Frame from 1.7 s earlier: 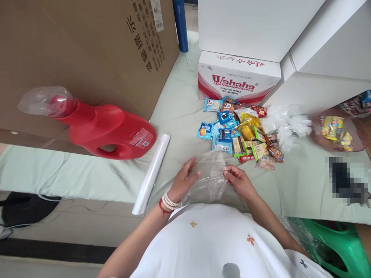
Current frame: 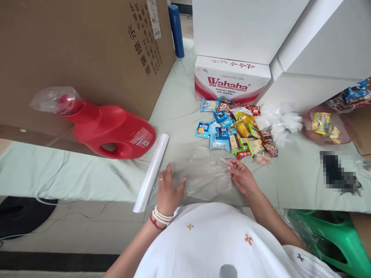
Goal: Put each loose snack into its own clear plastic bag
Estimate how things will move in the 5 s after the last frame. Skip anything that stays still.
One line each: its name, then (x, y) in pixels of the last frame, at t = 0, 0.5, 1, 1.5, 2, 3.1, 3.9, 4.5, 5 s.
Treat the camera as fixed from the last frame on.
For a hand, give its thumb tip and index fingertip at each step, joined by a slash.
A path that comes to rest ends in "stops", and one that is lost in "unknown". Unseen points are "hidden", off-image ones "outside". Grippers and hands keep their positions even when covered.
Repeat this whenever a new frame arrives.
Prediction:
clear plastic bag: (208, 174) (224, 172) (223, 173) (222, 172) (222, 172) (212, 173) (211, 174) (211, 174) (218, 173)
green-edged cracker packet: (256, 146) (256, 146) (260, 140) (253, 142) (207, 169) (215, 174) (213, 175) (212, 176) (218, 174)
left hand: (183, 176)/(177, 164) (205, 176)/(207, 161) (204, 183)/(205, 164) (205, 178)/(200, 158) (200, 181)/(194, 160) (185, 164)/(187, 164) (171, 161)/(175, 165) (199, 177)/(201, 173) (200, 178)/(213, 174)
right hand: (228, 167)/(229, 161) (256, 167)/(258, 164) (254, 149)/(251, 135) (253, 151)/(255, 138) (213, 177)/(207, 163) (236, 165)/(232, 163) (220, 183)/(211, 180) (219, 172)/(211, 169) (210, 162)/(210, 164)

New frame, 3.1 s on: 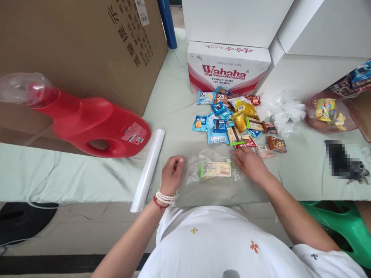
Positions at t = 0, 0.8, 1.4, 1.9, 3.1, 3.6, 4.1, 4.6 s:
green-edged cracker packet: (215, 169) (213, 170) (212, 171) (218, 169) (209, 174) (207, 175) (208, 176) (212, 170)
left hand: (183, 160)/(185, 160) (168, 157)/(172, 161) (199, 173)/(201, 169) (199, 173)/(213, 169) (188, 168)/(192, 162) (182, 186)/(187, 184) (198, 179)/(194, 184) (210, 175)/(213, 170)
right hand: (237, 158)/(233, 157) (221, 177)/(210, 175) (219, 166)/(211, 163) (210, 156)/(209, 158) (221, 180)/(207, 178) (221, 182)/(208, 180) (221, 183)/(207, 181) (232, 172)/(233, 166)

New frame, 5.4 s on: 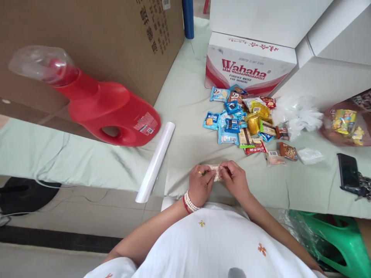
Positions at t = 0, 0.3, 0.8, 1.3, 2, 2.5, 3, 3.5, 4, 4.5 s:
clear plastic bag: (214, 171) (216, 168) (215, 171) (228, 163) (300, 139) (347, 123) stops
green-edged cracker packet: (214, 171) (216, 168) (215, 171) (228, 163) (300, 139) (347, 123) stops
clear plastic bag: (311, 156) (311, 156) (311, 156) (311, 156) (311, 156) (311, 156) (310, 158) (239, 160) (237, 156) (241, 159)
left hand: (214, 174)/(216, 172) (217, 179)/(223, 174) (199, 179)/(198, 160) (233, 170)/(230, 163) (220, 164)/(214, 163) (223, 159)/(216, 162) (227, 155)/(222, 157) (232, 154)/(225, 158) (230, 152)/(227, 157) (236, 156)/(232, 155)
right hand: (222, 167)/(220, 168) (222, 169)/(218, 169) (217, 181)/(208, 171) (232, 172)/(227, 164) unknown

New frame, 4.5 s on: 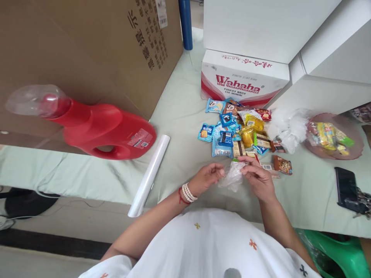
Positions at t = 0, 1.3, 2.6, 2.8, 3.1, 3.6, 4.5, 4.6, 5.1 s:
clear plastic bag: (232, 177) (216, 167) (229, 188) (225, 191) (225, 191) (225, 191) (225, 191) (218, 193) (220, 181)
green-edged cracker packet: (239, 149) (239, 149) (239, 149) (240, 147) (252, 158) (264, 144) (219, 184) stops
left hand: (227, 174)/(225, 170) (189, 150)/(194, 158) (205, 197)/(215, 180) (203, 199)/(214, 182) (198, 199)/(210, 183) (199, 200)/(211, 180) (175, 209)/(196, 204) (181, 206)/(194, 205) (183, 167)/(188, 160)
right hand: (243, 173)/(241, 172) (234, 166)/(233, 169) (251, 158)/(253, 160) (229, 149)/(236, 147) (256, 164)/(258, 156) (266, 152)/(269, 141) (238, 224)/(225, 214) (236, 221)/(229, 216) (238, 169)/(236, 158)

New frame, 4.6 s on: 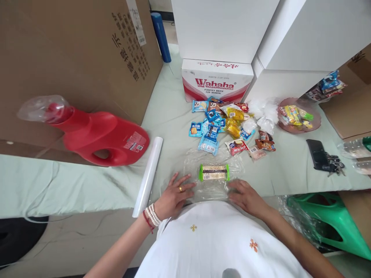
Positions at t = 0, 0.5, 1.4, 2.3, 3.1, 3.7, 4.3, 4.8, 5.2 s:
clear plastic bag: (213, 174) (213, 164) (215, 171) (223, 170) (212, 168) (222, 163) (321, 102) (302, 108) (306, 107)
green-edged cracker packet: (214, 172) (214, 172) (212, 173) (220, 172) (212, 168) (221, 164) (321, 102) (302, 108) (306, 107)
left hand: (183, 198)/(195, 195) (179, 161)/(183, 154) (180, 159)/(184, 158) (212, 174)/(216, 173) (210, 179)/(209, 153) (222, 165)/(219, 159) (207, 166)/(207, 165) (199, 166)/(197, 166) (199, 163)/(198, 164)
right hand: (234, 199)/(228, 197) (229, 154)/(225, 146) (219, 184)/(207, 179) (235, 172)/(236, 170) (212, 175)/(206, 163) (227, 162)/(222, 161) (330, 94)/(324, 100) (306, 92)/(313, 98) (270, 125)/(270, 125)

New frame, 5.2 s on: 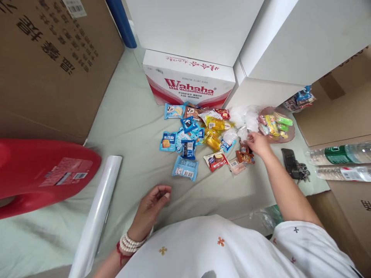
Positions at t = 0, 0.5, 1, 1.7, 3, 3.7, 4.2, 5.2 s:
clear plastic bag: (243, 134) (209, 176) (196, 175) (191, 183) (193, 168) (188, 163) (171, 169) (219, 180)
left hand: (170, 193)/(171, 191) (200, 184)/(198, 180) (187, 187)/(183, 191) (181, 195)/(180, 195) (150, 180)/(149, 183) (157, 181)/(156, 181) (163, 195)/(168, 185) (156, 204)/(141, 213)
right hand: (250, 137)/(251, 136) (209, 181)/(208, 179) (207, 177)/(205, 170) (199, 183)/(198, 176) (213, 169)/(212, 172) (202, 198)/(201, 191) (179, 190)/(174, 179) (223, 171)/(225, 173)

